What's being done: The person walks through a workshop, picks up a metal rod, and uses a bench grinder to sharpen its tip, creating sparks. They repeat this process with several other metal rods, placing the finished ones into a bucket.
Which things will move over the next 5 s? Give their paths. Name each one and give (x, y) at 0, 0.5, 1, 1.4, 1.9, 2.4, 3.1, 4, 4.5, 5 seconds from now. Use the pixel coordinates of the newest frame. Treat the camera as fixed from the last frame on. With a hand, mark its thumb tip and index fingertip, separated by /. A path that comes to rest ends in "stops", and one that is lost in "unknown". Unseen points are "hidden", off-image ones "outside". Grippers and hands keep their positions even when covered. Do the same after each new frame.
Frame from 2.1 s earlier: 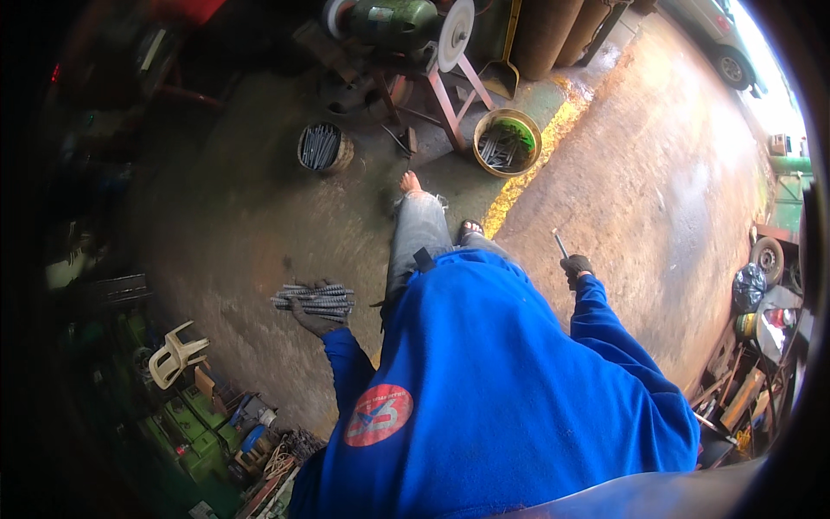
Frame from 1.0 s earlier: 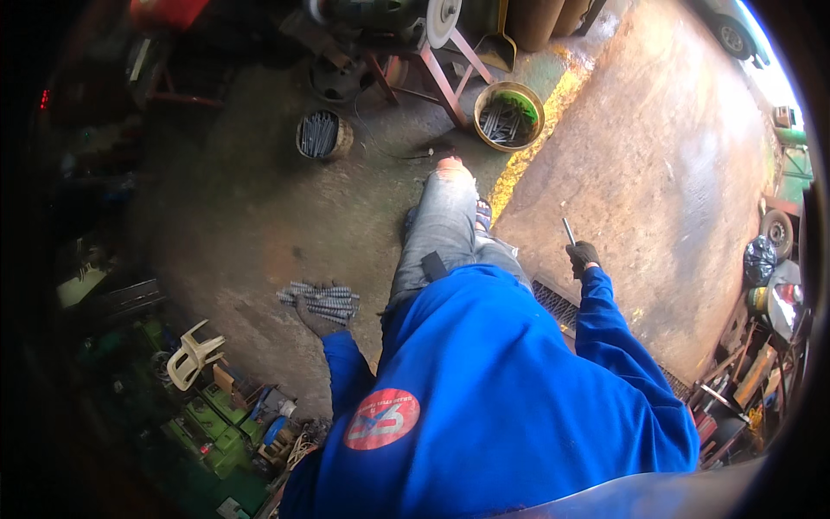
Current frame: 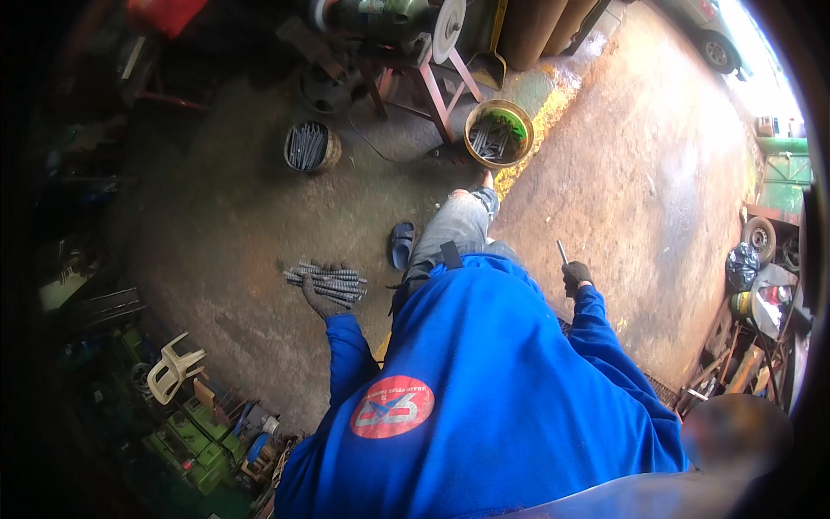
bundle of short ribbed steel rods: (326, 282) (317, 303) (275, 327) (262, 326) (235, 281) (237, 286) (242, 241) (253, 298) (247, 301) (258, 321)
single short ribbed steel rod: (564, 256) (558, 224) (484, 101) (502, 131) (482, 142) (494, 160) (519, 193) (473, 95) (476, 64) (473, 85)
left hand: (307, 274)/(316, 259) (295, 302)/(298, 283) (253, 335)/(252, 324) (244, 330)/(243, 317) (219, 286)/(215, 272) (221, 288)/(221, 274) (227, 239)/(228, 224) (239, 298)/(234, 287) (231, 300)/(230, 286) (240, 322)/(239, 311)
right hand: (564, 267)/(562, 274) (559, 234)/(558, 236) (482, 115)/(479, 112) (492, 141)/(493, 138) (476, 158)/(474, 156) (486, 175)/(486, 177) (513, 208)/(511, 210) (470, 114)/(469, 105) (466, 81)/(466, 80) (463, 92)/(464, 90)

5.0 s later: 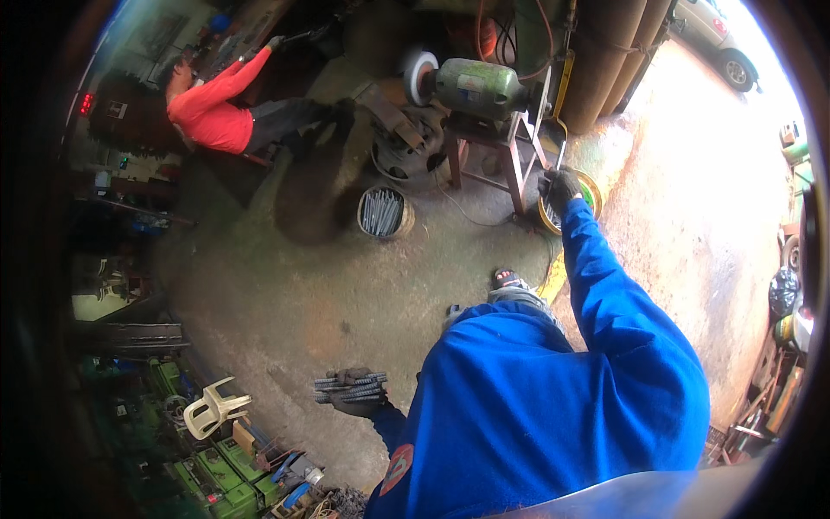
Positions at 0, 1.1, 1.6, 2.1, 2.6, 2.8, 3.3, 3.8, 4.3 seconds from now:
bundle of short ribbed steel rods: (350, 387) (355, 374) (360, 378) (359, 382) (366, 387) (371, 378) (383, 381) (441, 376) (440, 400)
single short ribbed steel rod: (559, 162) (544, 152) (540, 150) (527, 149) (589, 196) (610, 257) (592, 173) stops
left hand: (330, 387)/(329, 376) (330, 378)/(334, 361) (332, 385)/(335, 366) (339, 385)/(325, 381) (346, 394)/(330, 380) (351, 378)/(336, 367) (364, 384)/(358, 363) (411, 382)/(411, 364) (417, 409)/(415, 391)
right hand: (550, 169)/(550, 167) (546, 158)/(545, 155) (532, 166)/(531, 160) (527, 179)/(521, 172) (580, 219)/(579, 212) (603, 266)/(606, 256) (585, 195)/(580, 191) (593, 193)/(586, 185) (588, 196)/(584, 194)

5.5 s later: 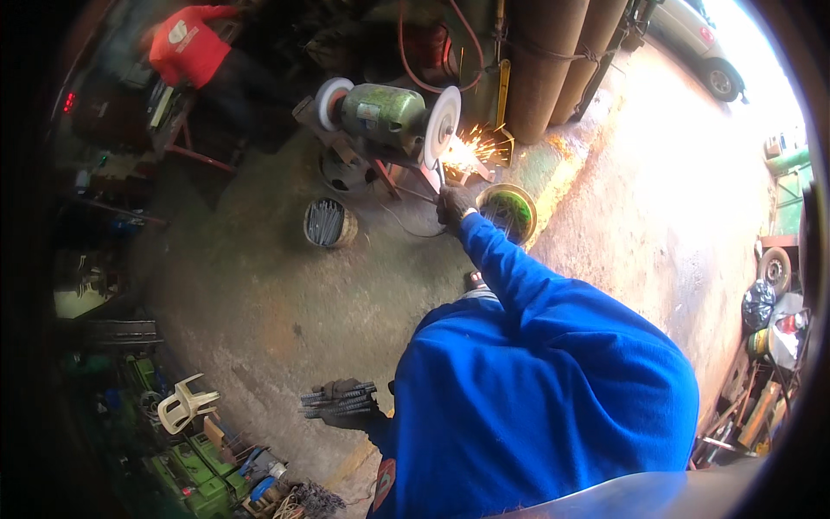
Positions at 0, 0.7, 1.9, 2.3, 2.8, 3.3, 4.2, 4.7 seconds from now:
bundle of short ribbed steel rods: (338, 401) (325, 409) stops
single short ribbed steel rod: (442, 180) (445, 177) (444, 181) (440, 174) (440, 176) (439, 180) (459, 179) (437, 183)
left hand: (319, 404)/(320, 389) (303, 407)/(305, 403) (298, 404)/(296, 394) (302, 403)/(300, 392) (305, 407)/(300, 395) (302, 409)/(297, 395) (301, 404)/(297, 390) (303, 407)/(303, 401)
right hand: (441, 188)/(439, 187) (444, 185)/(444, 186) (442, 189)/(439, 186) (441, 183)/(438, 181) (439, 184)/(438, 177) (438, 185)/(436, 181) (458, 194)/(454, 191) (439, 185)/(436, 184)

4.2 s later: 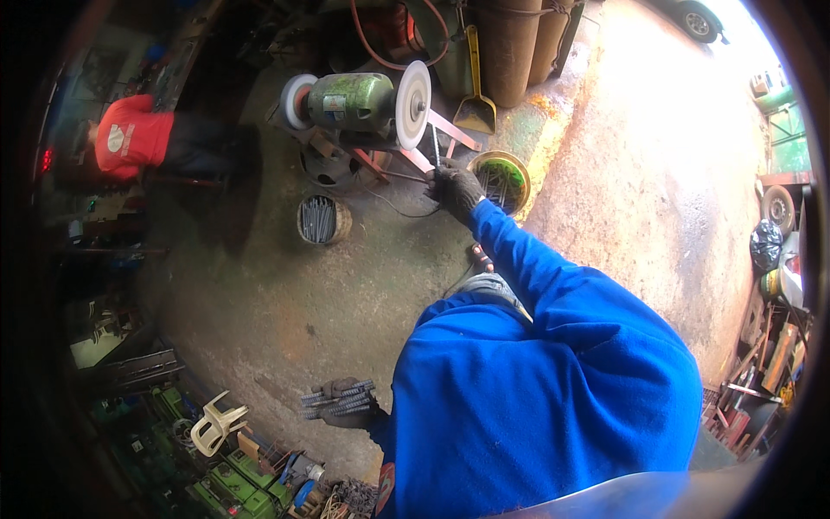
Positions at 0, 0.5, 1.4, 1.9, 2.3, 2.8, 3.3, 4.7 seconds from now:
single short ribbed steel rod: (437, 151) (416, 158) (419, 150) (419, 146) (419, 145) (416, 159) (430, 159) (420, 157)
left hand: (316, 403)/(310, 390) (318, 407)/(316, 401) (320, 406)/(314, 400) (316, 413)/(310, 395) (313, 411)/(306, 393) (319, 418)/(311, 402) (316, 416)/(307, 398) (302, 404)/(293, 391)
right hand: (439, 166)/(434, 164) (418, 160)/(415, 160) (421, 156)/(419, 157) (417, 159)/(415, 156) (417, 154)/(414, 151) (412, 174)/(416, 169) (431, 179)/(432, 167) (426, 168)/(419, 168)

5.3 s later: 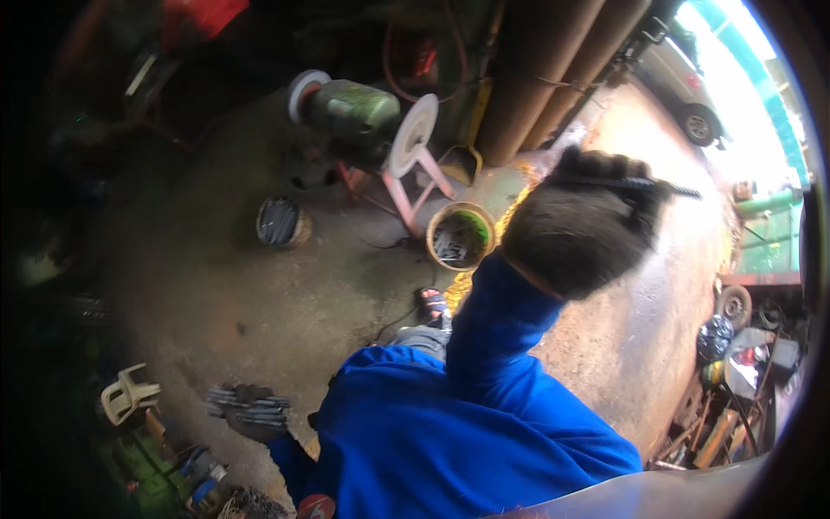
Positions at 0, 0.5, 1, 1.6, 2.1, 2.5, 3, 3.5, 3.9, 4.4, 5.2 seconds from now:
single short ribbed steel rod: (629, 186) (748, 234) (717, 212) (683, 192) (427, 218) (409, 183) (399, 182) (401, 184) (403, 186) (397, 186) (406, 189)
right hand: (650, 194)/(629, 173) (774, 308)/(789, 286) (773, 303)/(789, 266) (703, 218)/(695, 167) (428, 229)/(426, 232) (409, 199)/(405, 192) (393, 200)/(393, 192) (394, 201)/(402, 191) (403, 207)/(404, 193) (393, 199)/(391, 187) (394, 210)/(403, 195)

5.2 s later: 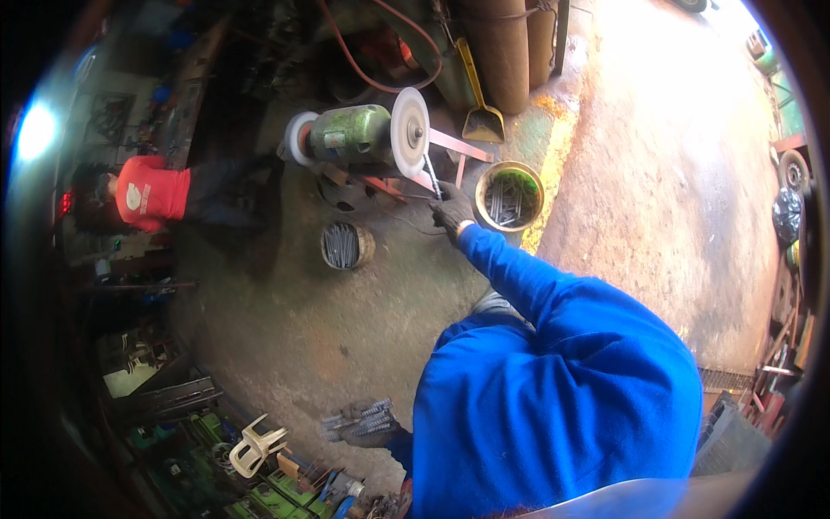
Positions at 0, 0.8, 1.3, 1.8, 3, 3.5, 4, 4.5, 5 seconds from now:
bundle of short ribbed steel rods: (357, 420) (366, 420) (369, 421) (371, 431) (363, 428) (350, 412) (355, 417) stops
single short ribbed steel rod: (433, 179) (419, 177) (439, 164) (436, 158) (465, 224) (439, 190) (419, 185) stops
left hand: (338, 431)/(329, 417) (349, 427)/(339, 412) (348, 429)/(340, 412) (352, 439)/(343, 424) (347, 433)/(338, 418) (331, 417)/(320, 393) (328, 423)/(324, 409) stops
right hand: (429, 202)/(433, 185) (416, 194)/(420, 191) (455, 176)/(451, 169) (454, 160)/(447, 154) (454, 233)/(446, 232) (441, 199)/(435, 204) (422, 184)/(415, 182) (416, 186)/(411, 183) (419, 190)/(413, 186)

